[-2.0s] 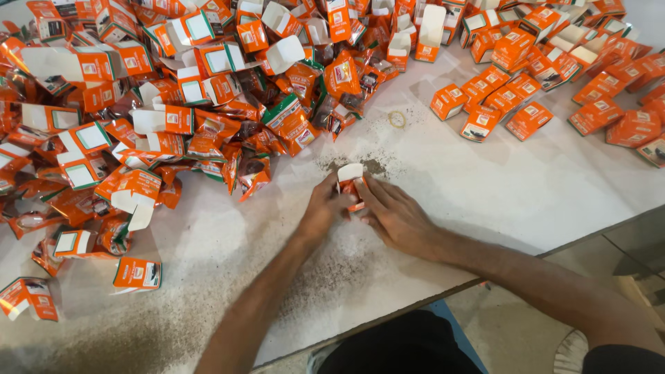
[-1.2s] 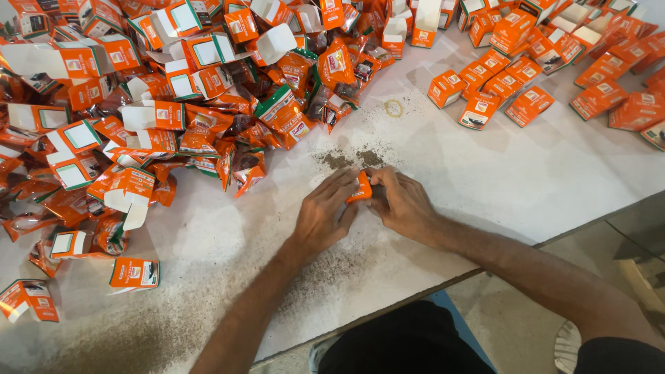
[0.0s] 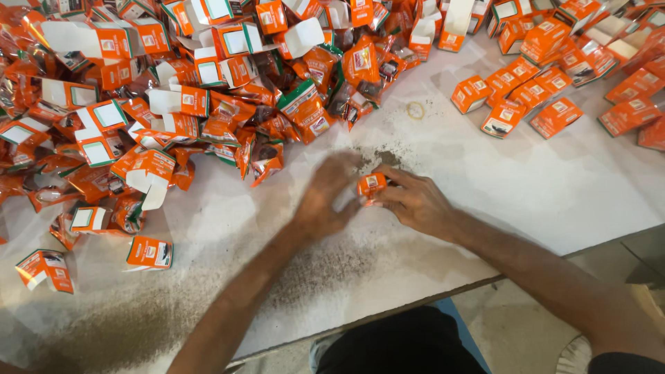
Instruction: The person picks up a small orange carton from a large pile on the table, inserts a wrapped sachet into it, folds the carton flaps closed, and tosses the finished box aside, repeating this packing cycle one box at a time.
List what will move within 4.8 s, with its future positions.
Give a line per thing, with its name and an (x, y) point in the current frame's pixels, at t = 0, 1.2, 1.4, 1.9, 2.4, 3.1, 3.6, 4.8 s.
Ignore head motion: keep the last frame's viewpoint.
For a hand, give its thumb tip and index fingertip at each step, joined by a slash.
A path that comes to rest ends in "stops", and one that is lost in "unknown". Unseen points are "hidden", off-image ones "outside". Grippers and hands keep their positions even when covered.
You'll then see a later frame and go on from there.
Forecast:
small orange carton: (371, 187) (484, 82) stops
small orange carton: hidden (362, 182) (362, 184) (359, 173) (362, 183) (367, 185) (367, 185) (455, 82)
orange wrapped sachet: (266, 161) (297, 181) (325, 188) (365, 185) (365, 186) hidden hidden hidden
left hand: (358, 198)/(362, 177) (294, 194)/(296, 173) (326, 195)/(316, 181) (363, 193)/(365, 179) (361, 172)/(360, 167) (354, 186)/(362, 167) (369, 208)/(363, 194) (360, 118)/(363, 88)
right hand: (383, 205)/(377, 195) (367, 204)/(368, 167) (367, 207)/(368, 178) (367, 210)/(367, 168) (369, 207)/(374, 169) (368, 202)/(374, 173) (371, 201)/(376, 168) (395, 144)/(404, 107)

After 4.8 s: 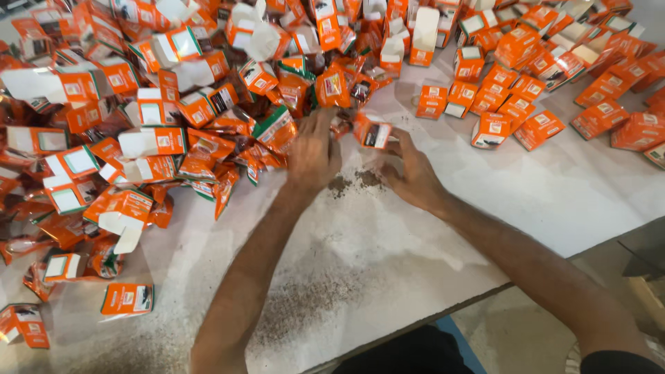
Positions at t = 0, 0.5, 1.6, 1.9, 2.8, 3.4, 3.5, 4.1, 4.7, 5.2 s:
small orange carton: (372, 132) (376, 173) (333, 190) (327, 196) (330, 203) (339, 180) (374, 136) (412, 110) stops
small orange carton: (156, 141) (156, 141) (156, 141) (156, 141) (156, 141) (156, 141) (156, 141) (335, 182) (333, 193) (328, 193)
orange wrapped sachet: (337, 125) (360, 175) (334, 197) (331, 201) hidden hidden hidden hidden hidden hidden
orange wrapped sachet: (276, 132) (276, 132) (276, 132) (276, 132) (276, 132) (276, 132) (276, 132) (276, 132) (278, 200) (310, 209)
left hand: (339, 141)/(339, 112) (340, 178)/(353, 161) (335, 197)/(326, 177) (330, 194)/(329, 182) (332, 219)/(327, 201) (307, 209)/(305, 193) (244, 175)/(236, 164) (308, 184)/(314, 170) (297, 203)/(291, 191) (328, 202)/(322, 200)
right hand: (376, 165)/(382, 126) (375, 177)/(376, 150) (348, 219)/(336, 175) (343, 218)/(340, 180) (345, 217)/(341, 183) (358, 192)/(346, 177) (375, 158)/(384, 125) (340, 205)/(341, 166) (341, 219)/(340, 186) (334, 226)/(325, 191)

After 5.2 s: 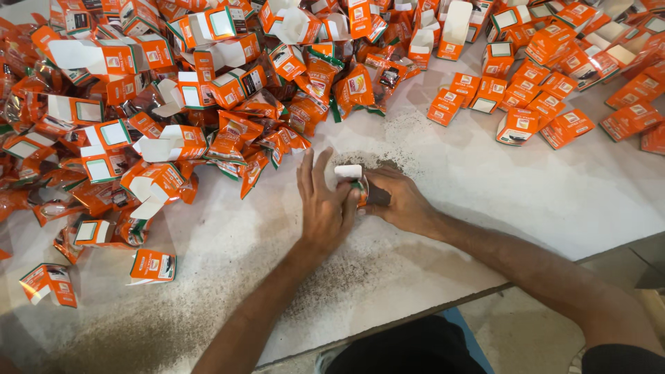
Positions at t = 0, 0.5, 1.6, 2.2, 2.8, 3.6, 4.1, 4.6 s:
small orange carton: (238, 86) (238, 86) (238, 86) (238, 86) (276, 82) (353, 177) (342, 163) (339, 177)
orange wrapped sachet: (285, 143) (285, 143) (285, 143) (285, 143) (285, 143) (318, 171) (325, 172) (344, 188)
left hand: (354, 193)/(348, 190) (348, 180)/(346, 178) (350, 207)/(348, 188) (350, 210)/(347, 189) (271, 102)/(260, 83) (318, 182)/(308, 168) (327, 176)/(310, 165) (338, 198)/(341, 175)
right hand: (358, 216)/(352, 181) (358, 212)/(356, 174) (359, 207)/(369, 177) (374, 195)/(363, 187) (373, 184)/(370, 154) (355, 197)/(359, 162) (339, 193)/(335, 142) (351, 204)/(338, 166)

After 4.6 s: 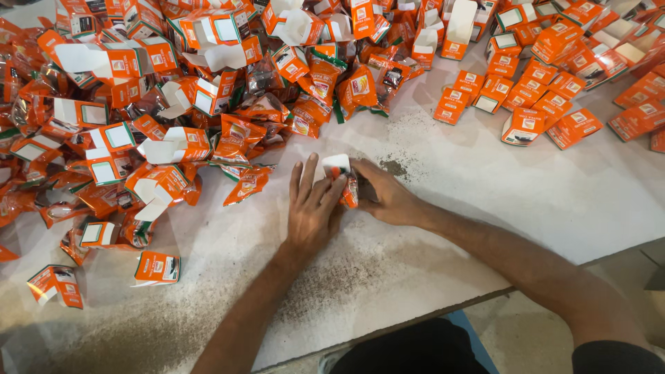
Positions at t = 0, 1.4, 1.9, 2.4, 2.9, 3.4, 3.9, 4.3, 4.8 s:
small orange carton: (342, 179) (338, 183) (345, 185) (339, 184) (451, 58) stops
small orange carton: (290, 63) (290, 63) (290, 63) (290, 63) (297, 64) (350, 171) (340, 185) (344, 182) (339, 184)
orange wrapped sachet: (247, 184) (247, 184) (247, 184) (247, 184) (267, 187) (283, 190) (296, 192) (343, 185) (344, 190)
left hand: (342, 199)/(344, 177) (330, 182)/(333, 166) (342, 198)/(339, 190) (339, 207)/(341, 192) (303, 74)/(278, 29) (280, 180)/(273, 162) (302, 201)/(284, 184) (349, 204)/(344, 185) (347, 189)/(339, 178)
right hand: (354, 205)/(341, 167) (348, 201)/(344, 173) (346, 202)/(349, 169) (350, 203)/(346, 193) (369, 168)/(379, 132) (355, 192)/(356, 157) (351, 204)/(347, 166) (354, 202)/(348, 173) (351, 209)/(345, 170)

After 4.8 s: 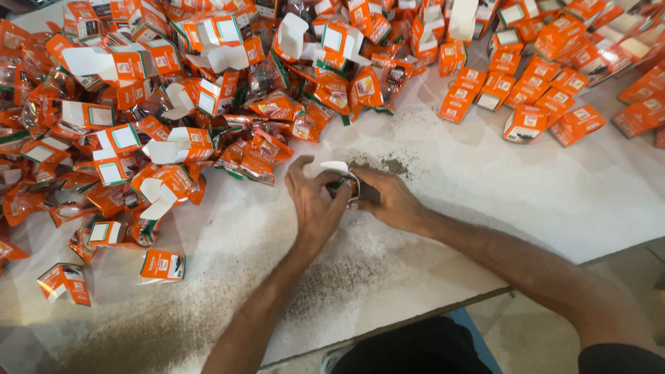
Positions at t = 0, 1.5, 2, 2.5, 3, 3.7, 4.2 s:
small orange carton: (341, 183) (347, 187) (341, 184) (410, 101) (434, 81) stops
small orange carton: (215, 95) (215, 95) (215, 95) (214, 91) (347, 147) (354, 175) (341, 174)
orange wrapped sachet: (267, 149) (267, 149) (267, 149) (267, 149) (267, 149) (300, 167) (339, 191)
left hand: (348, 188)/(340, 177) (348, 197)/(345, 190) (348, 203)/(348, 186) (214, 95)/(195, 67) (330, 179)/(321, 152) (308, 174)/(299, 165) (337, 200)/(339, 176)
right hand: (353, 208)/(347, 169) (356, 204)/(358, 176) (359, 203)/(351, 194) (398, 128)/(404, 107) (362, 174)/(361, 155) (359, 184)/(355, 154) (351, 209)/(344, 173)

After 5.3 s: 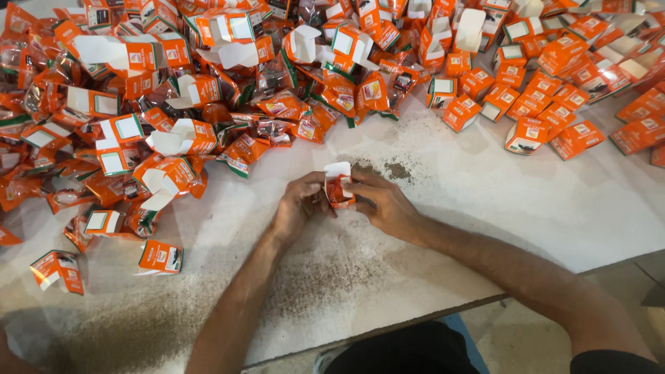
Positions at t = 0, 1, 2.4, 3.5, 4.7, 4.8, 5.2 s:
small orange carton: (339, 186) (347, 195) (436, 108) stops
small orange carton: (186, 138) (186, 138) (347, 187) (343, 182) (348, 187) (350, 188) (342, 193)
orange wrapped sachet: (243, 153) (243, 153) (310, 197) (344, 186) hidden hidden hidden
left hand: (317, 190)/(332, 186) (344, 214)/(341, 204) (317, 207)/(305, 191) (346, 183)/(333, 168) (346, 201)/(344, 186) (347, 198)/(344, 187) (326, 220)/(329, 201)
right hand: (353, 206)/(342, 184) (352, 209)/(348, 193) (352, 212)/(352, 177) (355, 208)/(355, 162) (351, 202)/(362, 176) (350, 202)/(361, 177) (357, 210)/(341, 181)

